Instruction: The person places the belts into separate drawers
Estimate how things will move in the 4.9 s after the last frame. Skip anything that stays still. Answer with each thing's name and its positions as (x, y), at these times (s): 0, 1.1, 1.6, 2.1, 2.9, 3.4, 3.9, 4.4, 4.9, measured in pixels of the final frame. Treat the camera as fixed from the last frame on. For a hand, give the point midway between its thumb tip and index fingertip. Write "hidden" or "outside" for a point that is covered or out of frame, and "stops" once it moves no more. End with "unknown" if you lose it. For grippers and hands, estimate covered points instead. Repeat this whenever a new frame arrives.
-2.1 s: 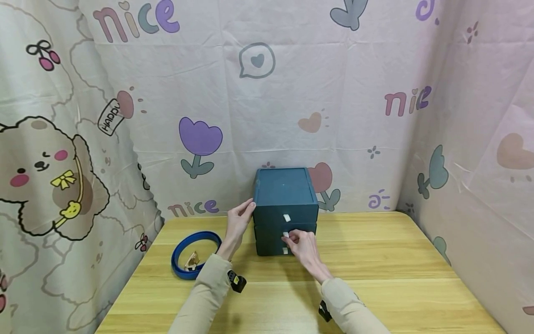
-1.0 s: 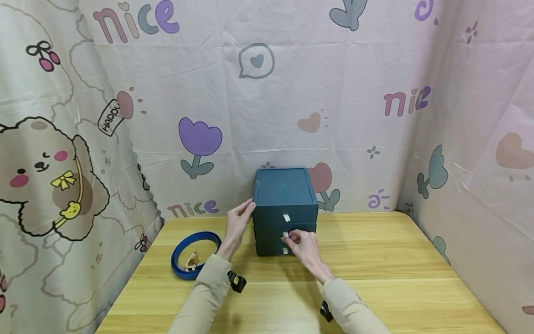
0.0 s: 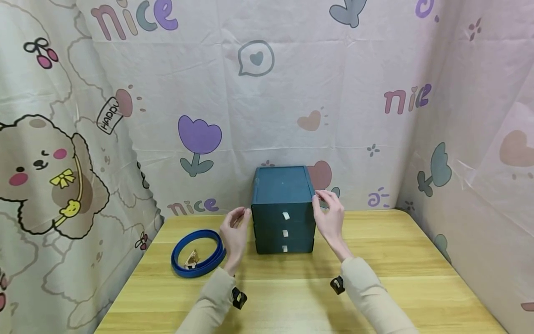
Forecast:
dark teal drawer with white pull tab: (285, 247) (285, 245) (285, 246) (285, 247) (285, 251) (285, 254) (286, 258) (286, 262) (286, 265)
left hand: (242, 211) (283, 254) (283, 254) (282, 256) (282, 264) (282, 270) (282, 276) (282, 282) (285, 287)

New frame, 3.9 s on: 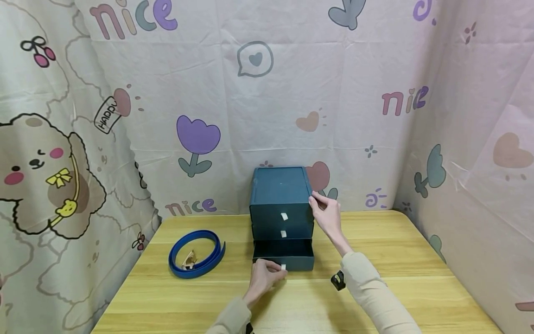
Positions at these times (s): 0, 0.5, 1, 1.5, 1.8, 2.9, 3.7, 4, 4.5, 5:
dark teal drawer with white pull tab: (284, 259) (284, 263) (284, 265) (285, 268) stops
left hand: (280, 276) (280, 283) (283, 288) (282, 294) (283, 298) (282, 302) (249, 270) (224, 250) (211, 252) (212, 253)

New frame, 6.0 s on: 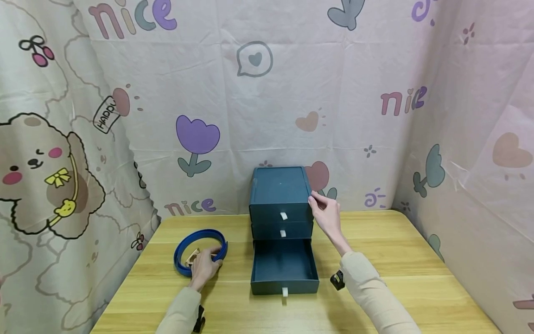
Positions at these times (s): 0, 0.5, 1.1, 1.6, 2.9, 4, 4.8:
blue coiled belt with gold buckle: (200, 252) (203, 250) (210, 246) (215, 242) (259, 257) (284, 258) (284, 261)
left hand: (215, 256) (215, 255) (218, 254) (220, 254) (262, 277) (288, 277) (288, 276)

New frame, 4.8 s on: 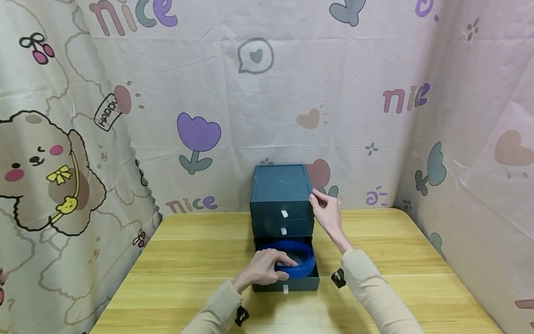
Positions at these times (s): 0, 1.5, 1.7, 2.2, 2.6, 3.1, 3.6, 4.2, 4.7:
left hand: (288, 275) (286, 273) (286, 274) (286, 277) (287, 272) (287, 267) (284, 267) (276, 281) (279, 298)

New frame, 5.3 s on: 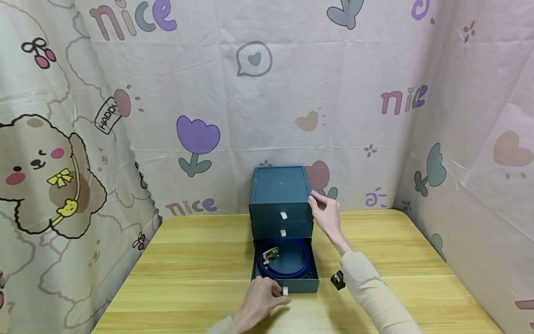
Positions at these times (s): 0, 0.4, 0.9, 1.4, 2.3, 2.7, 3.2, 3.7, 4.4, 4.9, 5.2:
dark teal drawer with white pull tab: (285, 271) (285, 270) (285, 269) (285, 268) (285, 264) (284, 262) (284, 261) (284, 258) (283, 254) (283, 252) (283, 250)
left hand: (283, 304) (283, 303) (283, 298) (284, 296) (284, 287) (282, 282) (282, 278) (282, 275) (281, 268) (281, 263) (281, 261)

